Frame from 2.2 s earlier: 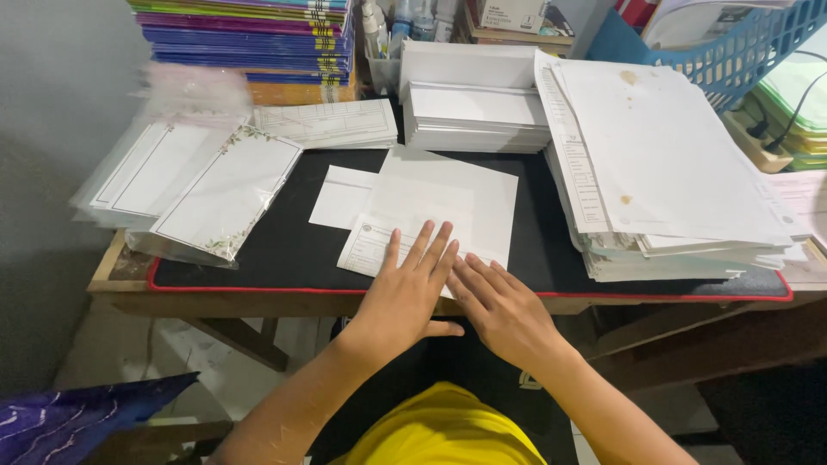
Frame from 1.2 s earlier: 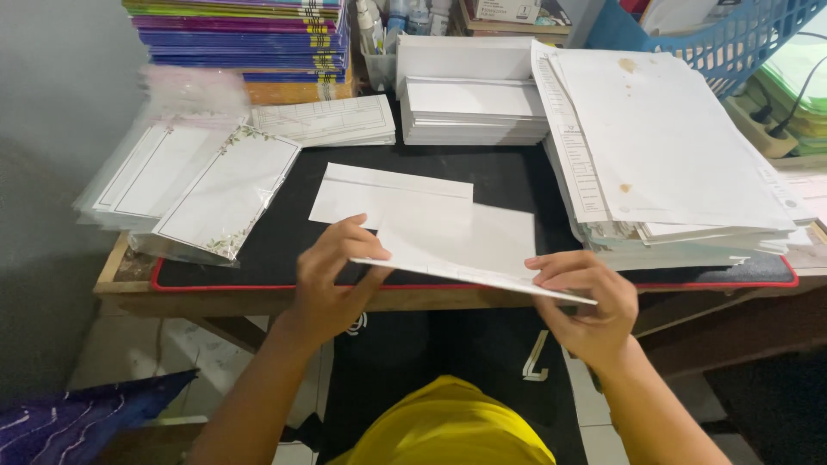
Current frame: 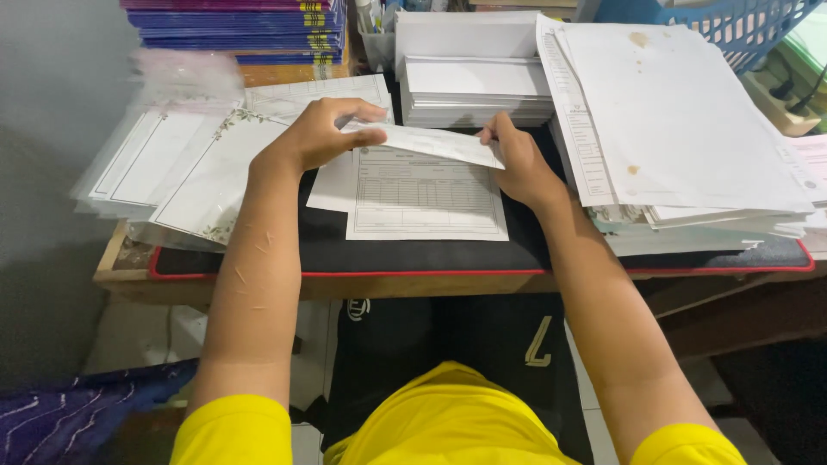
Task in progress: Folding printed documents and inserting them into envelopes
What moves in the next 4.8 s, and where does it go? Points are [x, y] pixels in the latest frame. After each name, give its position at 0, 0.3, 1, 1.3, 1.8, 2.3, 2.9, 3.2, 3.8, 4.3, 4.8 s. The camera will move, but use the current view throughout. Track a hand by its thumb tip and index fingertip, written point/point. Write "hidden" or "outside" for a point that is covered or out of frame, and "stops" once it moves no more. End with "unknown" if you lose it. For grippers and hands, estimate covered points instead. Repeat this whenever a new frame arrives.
printed paper form: [426, 178] [434, 188] [445, 195] [444, 196] [440, 195] [442, 198] [445, 195] [443, 198] [438, 193] [427, 188] [428, 185]
left hand: [391, 138]/[384, 118] [440, 154]/[434, 122] [440, 168]/[446, 145] [433, 166]/[443, 149] [447, 161]/[440, 145] [447, 171]/[438, 143] [442, 171]/[439, 141] [444, 173]/[439, 142] [438, 176]/[412, 142] [375, 175]/[373, 145] [364, 155]/[366, 140]
right hand: [495, 163]/[489, 145] [500, 179]/[484, 160] [476, 158]/[474, 144] [483, 161]/[477, 149] [449, 170]/[455, 145] [447, 169]/[461, 143] [453, 171]/[458, 131] [455, 172]/[462, 139] [449, 177]/[467, 142] [452, 178]/[471, 141] [469, 161]/[501, 125]

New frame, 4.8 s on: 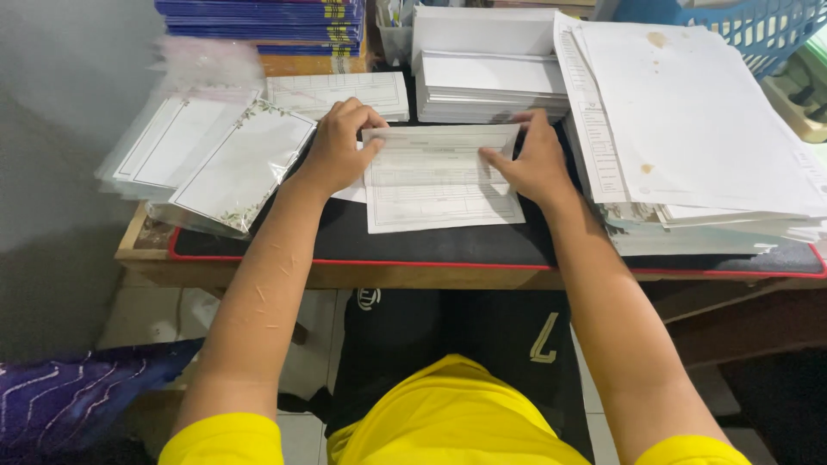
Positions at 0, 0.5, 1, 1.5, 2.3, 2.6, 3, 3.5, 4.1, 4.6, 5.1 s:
printed paper form: [442, 177] [431, 148] [421, 215] [428, 201] [419, 215] [420, 216] [418, 217] [416, 212] [419, 216] [412, 216] [409, 216]
left hand: [380, 145]/[383, 130] [361, 190]/[360, 198] [424, 260]/[426, 245] [469, 211]/[458, 173] [452, 217]/[433, 188] [452, 217]/[434, 187] [452, 218]/[434, 187] [448, 221]/[434, 187] [448, 224]/[422, 180] [398, 214]/[357, 172] [393, 214]/[360, 168]
right hand: [484, 154]/[517, 119] [491, 190]/[518, 200] [480, 258]/[466, 250] [498, 202]/[505, 190] [531, 219]/[528, 210] [505, 235]/[513, 206] [457, 263]/[478, 217] [451, 227]/[468, 192] [451, 238]/[476, 197] [460, 241]/[489, 203] [459, 243]/[486, 202]

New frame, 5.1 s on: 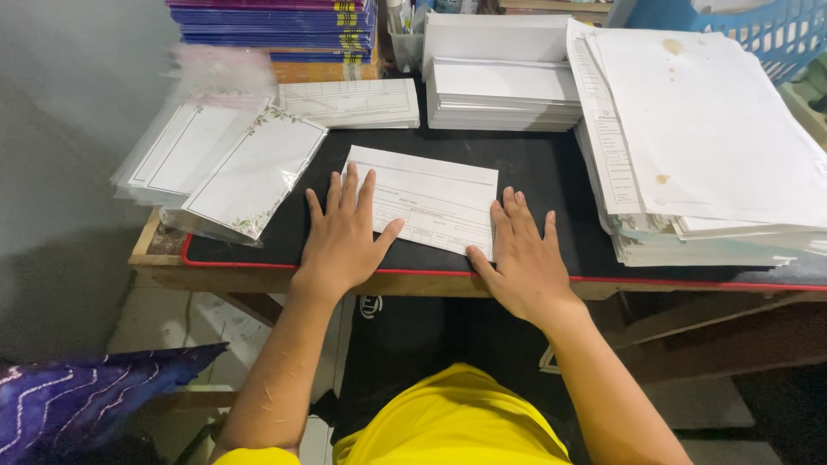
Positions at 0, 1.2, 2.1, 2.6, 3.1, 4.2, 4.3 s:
printed paper form: [419, 222] [459, 249] [444, 252] [398, 164] [436, 52] [439, 93] [442, 93]
white envelope with patterned flap lining: [420, 180] [420, 180] [420, 180] [420, 180] [420, 180] [420, 196] [421, 196]
left hand: [402, 220]/[370, 173] [419, 271]/[398, 189] [384, 256]/[365, 175] [354, 154]/[337, 128] [408, 80]/[396, 75] [414, 174]/[419, 150] [411, 173]/[420, 144]
right hand: [468, 250]/[496, 209] [495, 268]/[504, 228] [485, 262]/[492, 225] [447, 148]/[459, 146] [483, 112]/[499, 115] [454, 159]/[450, 140] [454, 155]/[456, 138]

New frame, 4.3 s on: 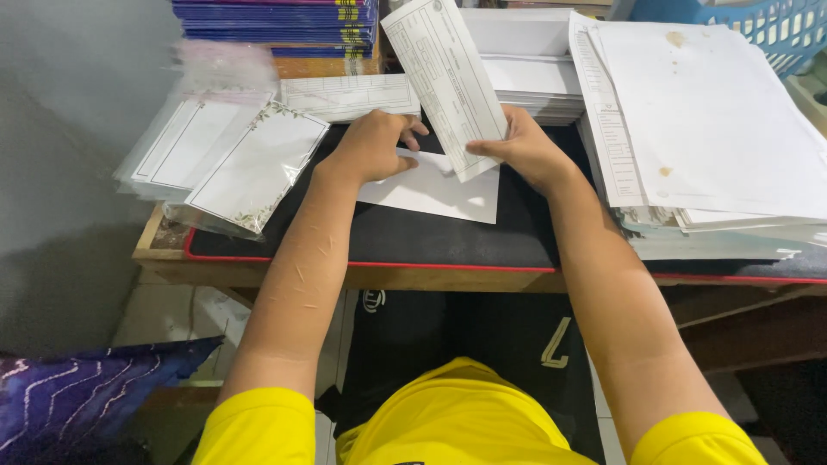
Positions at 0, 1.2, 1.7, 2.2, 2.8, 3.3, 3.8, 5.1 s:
printed paper form: [445, 84] [450, 72] [452, 69] [484, 61] [476, 71] [480, 80] [452, 112] [482, 160]
white envelope with patterned flap lining: [424, 187] [426, 181] [419, 182] [415, 176] [413, 173] [417, 173] [407, 191] [446, 200]
left hand: [414, 167]/[423, 137] [441, 169]/[439, 158] [460, 171]/[455, 160] [443, 131]/[452, 119] [475, 190]/[443, 170] [472, 194]/[457, 159] [434, 168]/[431, 165] [464, 184]/[474, 173]
right hand: [457, 147]/[459, 130] [466, 138]/[468, 122] [468, 135]/[471, 121] [475, 120]/[486, 106] [487, 138]/[489, 113] [486, 134]/[485, 110] [493, 149]/[488, 137] [461, 156]/[475, 141]

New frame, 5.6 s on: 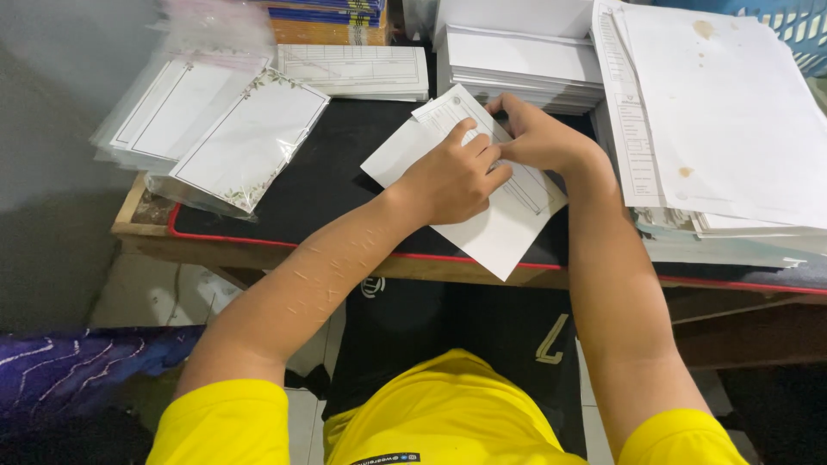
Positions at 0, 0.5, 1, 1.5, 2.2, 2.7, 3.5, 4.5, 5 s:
printed paper form: [491, 155] [493, 165] [495, 164] [484, 101] hidden hidden hidden hidden hidden
white envelope with patterned flap lining: [463, 196] [462, 215] [462, 204] [447, 124] [478, 112] [468, 81] [471, 79] outside [541, 4]
left hand: [486, 185]/[498, 173] [419, 153]/[442, 143] [431, 142]/[451, 129] [428, 82]/[392, 35] [471, 42]/outside [455, 32]/[436, 8] [453, 50]/[421, 8] outside [463, 25]/outside
right hand: [488, 152]/[489, 121] [492, 158]/[492, 144] [473, 140]/[475, 139] [479, 92]/[490, 90] [514, 74]/[486, 60] [486, 94]/[496, 87] [510, 93]/[524, 81] outside [563, 12]/[571, 9]

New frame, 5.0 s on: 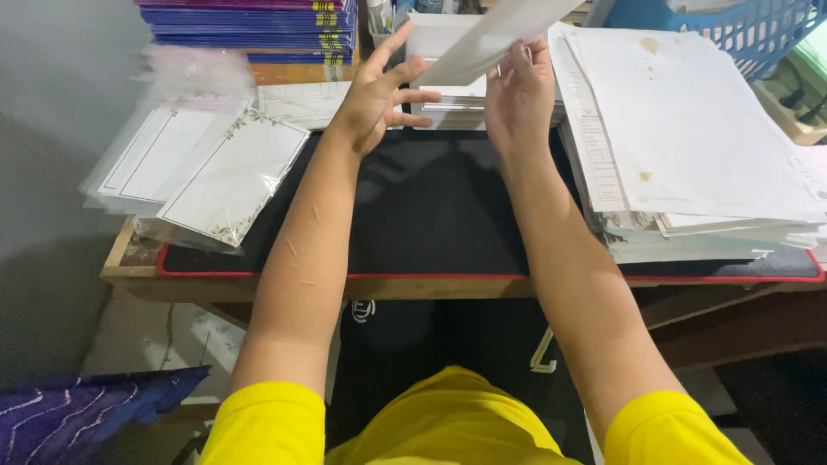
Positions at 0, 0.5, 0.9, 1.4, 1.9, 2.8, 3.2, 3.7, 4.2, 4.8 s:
white envelope with patterned flap lining: [494, 36] [484, 56] [472, 82] [474, 80] [472, 82] [477, 90] stops
left hand: [422, 61]/[409, 24] [388, 65]/[379, 62] [401, 69]/[392, 59] [441, 96]/[428, 75] [459, 114]/[447, 91] [462, 121]/[456, 88] [457, 118]/[454, 91] [467, 127]/[456, 89] [471, 144]/[467, 91] [465, 116]/[414, 67]
right hand: [514, 42]/[521, 39] [535, 64]/[558, 36] [469, 92]/[476, 78] [485, 92]/[492, 92] [494, 93]/[502, 62] [479, 101]/[486, 76] [476, 104]/[484, 77] [473, 105]/[486, 78] [472, 106]/[486, 79] [500, 93]/[525, 82]

